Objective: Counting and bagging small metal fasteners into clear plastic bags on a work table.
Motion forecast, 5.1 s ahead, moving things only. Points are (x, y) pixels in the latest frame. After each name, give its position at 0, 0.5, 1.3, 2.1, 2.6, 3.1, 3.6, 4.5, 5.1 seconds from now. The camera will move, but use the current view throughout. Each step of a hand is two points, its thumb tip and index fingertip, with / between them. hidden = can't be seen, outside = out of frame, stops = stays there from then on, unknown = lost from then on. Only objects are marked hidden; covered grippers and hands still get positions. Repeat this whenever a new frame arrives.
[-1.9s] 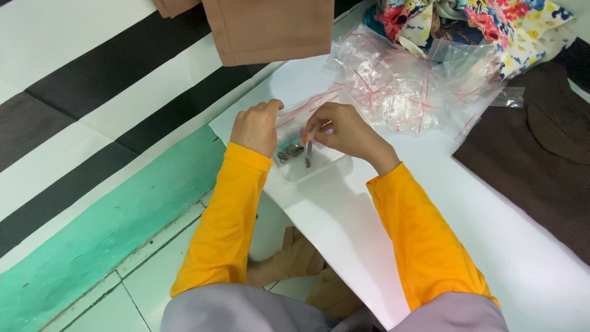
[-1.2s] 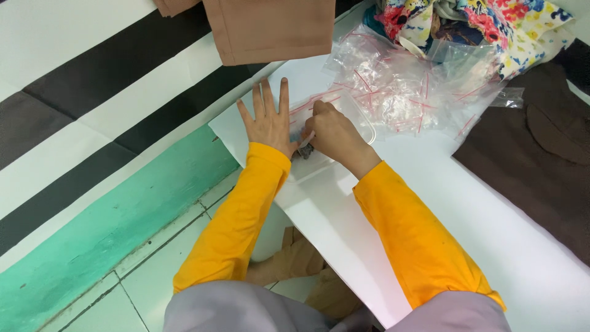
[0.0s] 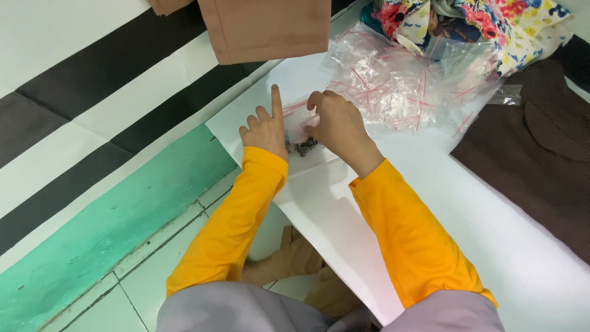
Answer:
left hand: (275, 153)/(273, 86) (298, 147)/(272, 95) (267, 113)/(268, 110) (268, 149)/(273, 153) (261, 124)/(265, 132) (259, 127)/(262, 129) (255, 132)/(257, 129) (264, 121)/(252, 110) (348, 190)/(349, 176)
right hand: (310, 130)/(312, 111) (325, 113)/(320, 110) (323, 116)/(322, 114) (320, 116)/(314, 110) (313, 113)/(307, 110) (302, 153)/(308, 150) (293, 148)/(308, 140) (303, 139)/(314, 141) (363, 181)/(364, 175)

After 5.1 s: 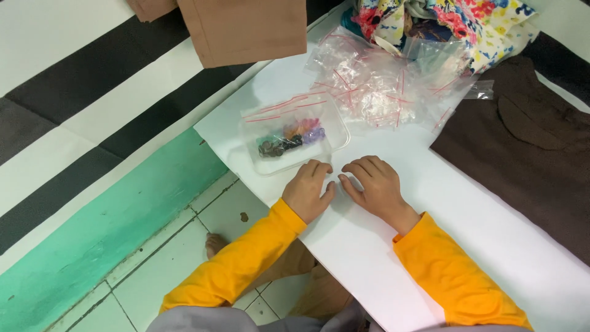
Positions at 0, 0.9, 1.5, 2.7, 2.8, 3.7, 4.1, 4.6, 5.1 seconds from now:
left hand: (330, 184)/(330, 170) (450, 229)/(453, 217) outside outside outside outside outside outside outside
right hand: (343, 174)/(344, 169) (462, 233)/(469, 216) outside outside outside outside outside outside outside

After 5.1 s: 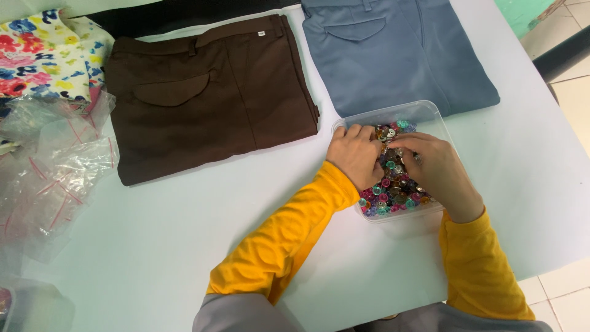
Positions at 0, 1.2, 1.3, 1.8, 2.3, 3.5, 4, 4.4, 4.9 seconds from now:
round silver metal button: hidden hidden hidden hidden hidden (366, 127) (288, 179) (249, 193) (244, 196)
round silver metal button: hidden hidden hidden hidden hidden (384, 145) (339, 209) (277, 199) (270, 186)
left hand: (376, 165)/(374, 154) (383, 136)/(387, 135) (382, 133)/(391, 132) (380, 183)/(383, 167) (378, 160)/(382, 150) (370, 137)/(376, 119) (285, 187)/(286, 174) (245, 203)/(244, 199) (241, 203)/(238, 190)
right hand: (402, 147)/(390, 143) (399, 148)/(391, 140) (393, 158)/(385, 149) (396, 168)/(394, 158) (408, 142)/(400, 146) (387, 155)/(387, 139) (336, 223)/(333, 225) (266, 208)/(259, 202) (259, 197)/(259, 195)

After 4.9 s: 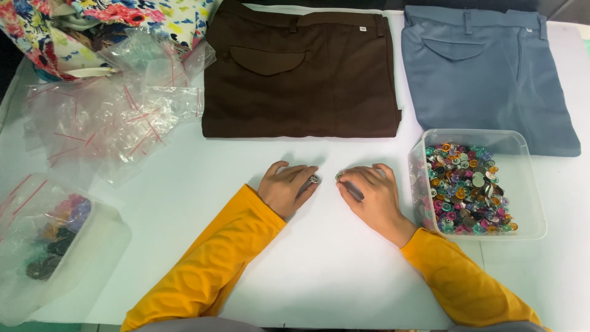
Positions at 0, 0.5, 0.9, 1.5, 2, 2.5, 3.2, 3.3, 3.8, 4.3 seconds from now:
small white numbered paper label: hidden hidden hidden hidden hidden hidden hidden (495, 188) (498, 180) (506, 179)
left hand: (314, 184)/(315, 171) (313, 182)/(314, 171) (311, 183)/(313, 174) (311, 181)/(311, 174) (313, 180)/(313, 168) (467, 208)/(477, 187) (448, 166)/(451, 162) (457, 161)/(464, 153) (491, 161)/(498, 148) (490, 165)/(504, 152)
right hand: (340, 182)/(343, 181) (342, 179)/(341, 176) (344, 181)/(343, 177) (346, 186)/(346, 178) (348, 192)/(347, 180) (481, 167)/(484, 144) (488, 176)/(480, 160) (492, 175)/(481, 159) (515, 170)/(495, 146) (509, 171)/(505, 147)

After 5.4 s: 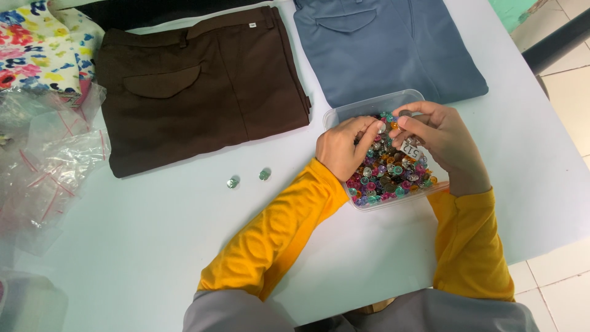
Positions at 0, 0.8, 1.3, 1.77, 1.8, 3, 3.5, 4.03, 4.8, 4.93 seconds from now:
round silver metal button: (380, 126) (375, 123) (332, 177) (198, 205) (190, 205) (171, 194) (179, 194) stops
round silver metal button: (405, 115) (394, 130) (347, 180) (260, 217) (256, 216) (201, 182) stops
small white numbered paper label: (411, 149) (388, 158) stops
left hand: (377, 124)/(378, 122) (373, 135)/(377, 117) (328, 175)/(334, 172) (197, 210)/(197, 202) (189, 210)/(189, 203) (173, 195)/(170, 187) (177, 200)/(178, 193) (181, 198)/(179, 189) (205, 216)/(199, 199) (235, 226)/(234, 214)
right hand: (400, 123)/(393, 114) (397, 134)/(388, 112) (342, 182)/(338, 174) (251, 221)/(248, 221) (245, 220)/(243, 221) (180, 193)/(182, 186) (184, 199)/(192, 187) (185, 198)/(192, 186) (226, 204)/(225, 187) (245, 206)/(240, 195)

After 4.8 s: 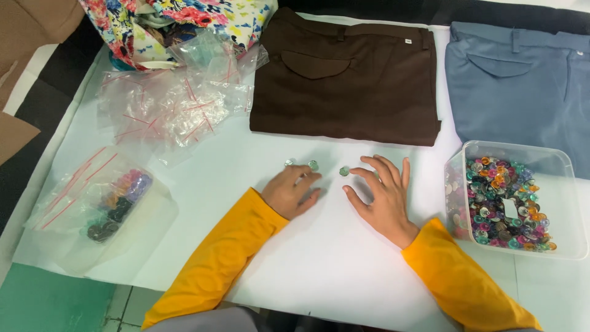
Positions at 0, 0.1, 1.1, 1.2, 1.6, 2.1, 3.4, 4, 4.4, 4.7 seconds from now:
round silver metal button: hidden hidden hidden hidden hidden hidden (540, 152) (538, 169) (536, 164) (530, 148)
left hand: (318, 190)/(321, 174) (342, 210)/(345, 199) (483, 202)/(508, 170) (482, 196)/(508, 169) (498, 188)/(503, 173) (504, 177)/(516, 160) (542, 159)/(550, 159) (545, 168)/(540, 189) (531, 173)/(553, 153) (528, 153)/(539, 141)
right hand: (345, 187)/(352, 172) (363, 196)/(366, 184) (505, 205)/(527, 166) (506, 204)/(527, 168) (513, 197)/(524, 168) (536, 184)/(536, 159) (550, 173)/(552, 154) (542, 173)/(549, 163) (553, 171)/(557, 159) (521, 181)/(505, 165)

